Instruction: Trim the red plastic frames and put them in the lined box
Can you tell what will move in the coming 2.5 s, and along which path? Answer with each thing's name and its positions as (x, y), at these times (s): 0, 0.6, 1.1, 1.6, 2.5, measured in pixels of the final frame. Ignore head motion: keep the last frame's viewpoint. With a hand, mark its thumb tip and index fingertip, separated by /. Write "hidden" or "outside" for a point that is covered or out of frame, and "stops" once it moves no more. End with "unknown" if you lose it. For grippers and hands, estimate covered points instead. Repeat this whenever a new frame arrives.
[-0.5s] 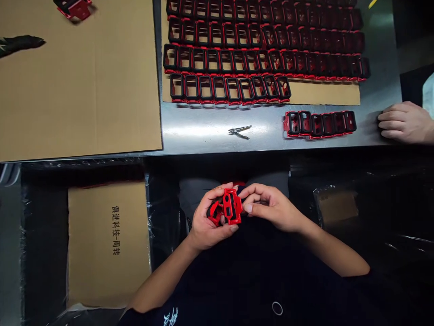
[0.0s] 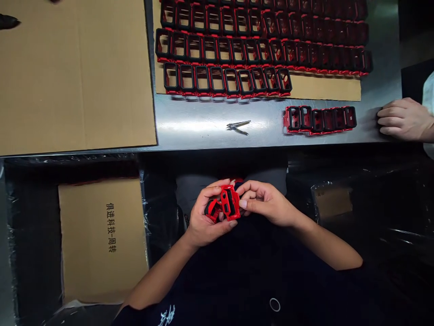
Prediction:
red and black plastic frame: (230, 202) (232, 201) (231, 203) (219, 205) (87, 211)
red and black plastic frame: (213, 209) (217, 209) (217, 209) (212, 221) hidden
left hand: (236, 224)/(223, 191) (236, 224)/(228, 189) (237, 227)/(227, 191) (211, 220)/(225, 195) (99, 198)/(112, 200)
right hand: (236, 205)/(236, 198) (235, 209)/(244, 200) (234, 208)/(243, 200) (235, 213)/(238, 197) (231, 193)/(231, 181)

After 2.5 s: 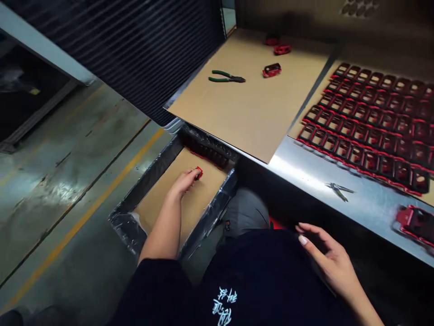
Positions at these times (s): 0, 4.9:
right hand: (300, 236)/(298, 226) outside

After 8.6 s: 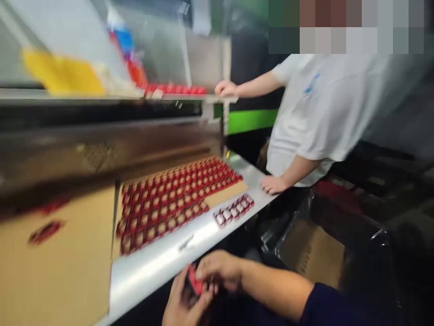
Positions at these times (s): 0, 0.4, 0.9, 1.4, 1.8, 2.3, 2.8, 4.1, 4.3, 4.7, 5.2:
red and black plastic frame: (195, 280) (191, 323) (194, 318) (197, 308) (201, 306) (201, 298) (198, 299) (198, 311) (204, 306) (201, 302) (198, 299)
left hand: (211, 286)/(194, 264) outside/(185, 297) outside/(188, 291) outside/(190, 286) (199, 300)/(200, 299) (200, 303)/(200, 297) (210, 315)/(188, 287) (207, 322)/(174, 299) (213, 322)/(176, 294) (212, 316)/(170, 287) outside/(179, 289)
right hand: (192, 277)/(200, 279) (192, 301)/(198, 314) (196, 316)/(197, 318) (191, 325)/(200, 313) outside/(205, 315) (203, 311)/(203, 315) (213, 282)/(205, 282) (206, 320)/(200, 311) (211, 303)/(202, 317) (209, 301)/(202, 319) (196, 313)/(187, 304)

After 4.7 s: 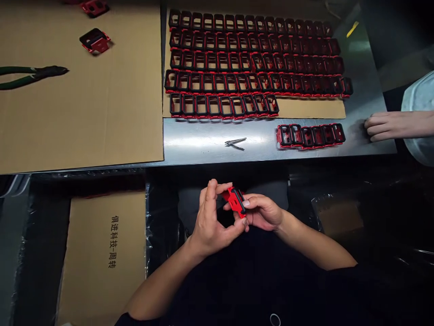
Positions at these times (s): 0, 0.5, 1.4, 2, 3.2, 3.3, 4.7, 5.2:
red and black plastic frame: (236, 202) (235, 199) (221, 202) (233, 196) (233, 220) (233, 219) (236, 219) (228, 217)
metal nail clipper: (235, 143) (235, 143) (238, 187) (238, 190) (245, 225) (245, 225) (245, 225) (239, 220)
left hand: (241, 215)/(214, 178) (243, 228)/(220, 181) (220, 210)/(213, 185) (225, 212)/(232, 190) (233, 233)/(233, 200) (233, 233)/(233, 200) (239, 235)/(236, 198) (235, 235)/(225, 201)
right hand: (243, 205)/(232, 210) (230, 207)/(223, 194) (238, 187)/(239, 188) (237, 192)/(237, 193) (248, 238)/(241, 235) (248, 238)/(242, 236) (248, 236)/(241, 236) (250, 225)/(244, 226)

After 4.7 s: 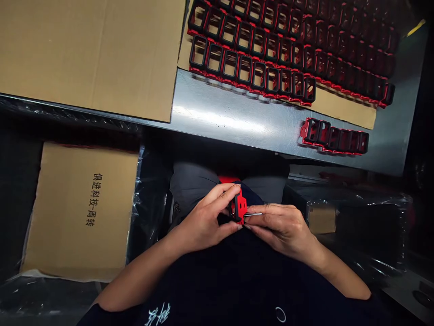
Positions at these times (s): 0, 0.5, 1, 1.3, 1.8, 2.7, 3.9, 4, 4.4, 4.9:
red and black plastic frame: (239, 206) (232, 203) (217, 203) (220, 203) (224, 210) (227, 216) (225, 204) (226, 202) (226, 196) (229, 195)
metal nail clipper: (253, 215) (248, 209) (263, 120) stops
left hand: (237, 222)/(247, 185) (235, 221)/(233, 185) (225, 222)/(212, 187) (227, 219)/(213, 190) (226, 220)/(222, 203) (229, 224)/(229, 208) (231, 226)/(221, 187) (232, 224)/(223, 187) (230, 221)/(219, 174) (234, 219)/(225, 175)
right hand: (250, 225)/(243, 224) (256, 215)/(251, 216) (263, 133)/(264, 125) (232, 205)/(225, 200) (227, 209)/(224, 212) (231, 214)/(226, 217) (246, 195)/(246, 199) (245, 200)/(241, 198) (242, 210)/(231, 193) (234, 220)/(224, 198)

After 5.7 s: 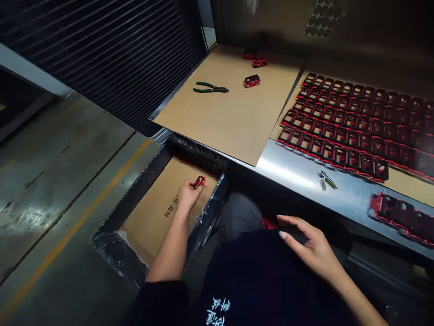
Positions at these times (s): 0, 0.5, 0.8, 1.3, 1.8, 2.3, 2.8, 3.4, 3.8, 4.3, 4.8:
red and black plastic frame: (199, 182) (215, 184) hidden hidden hidden hidden hidden hidden hidden hidden hidden
red and black plastic frame: outside outside outside outside outside (321, 239) (322, 248) (315, 248) (322, 250) (316, 248) (313, 241)
red and black plastic frame: outside outside outside outside (404, 242) (296, 226) (291, 249) (291, 243) (293, 243) (287, 242) (282, 238)
left hand: (207, 187)/(204, 185) (218, 184)/(217, 183) (211, 184)/(209, 185) (296, 233)/(298, 226) (322, 231)/(312, 208) (308, 228)/(305, 223) (304, 236)/(293, 239) (307, 258)/(298, 238) (308, 260)/(294, 233) (299, 261)/(290, 229) (292, 252)/(287, 226)
right hand: (281, 234)/(276, 218) (281, 233)/(279, 225) (298, 237)/(295, 233) outside (391, 255)/(389, 250) (298, 261)/(308, 213) (299, 258)/(306, 218) (311, 266)/(312, 225) (326, 258)/(304, 244) (321, 252)/(301, 244) (302, 253)/(297, 247)

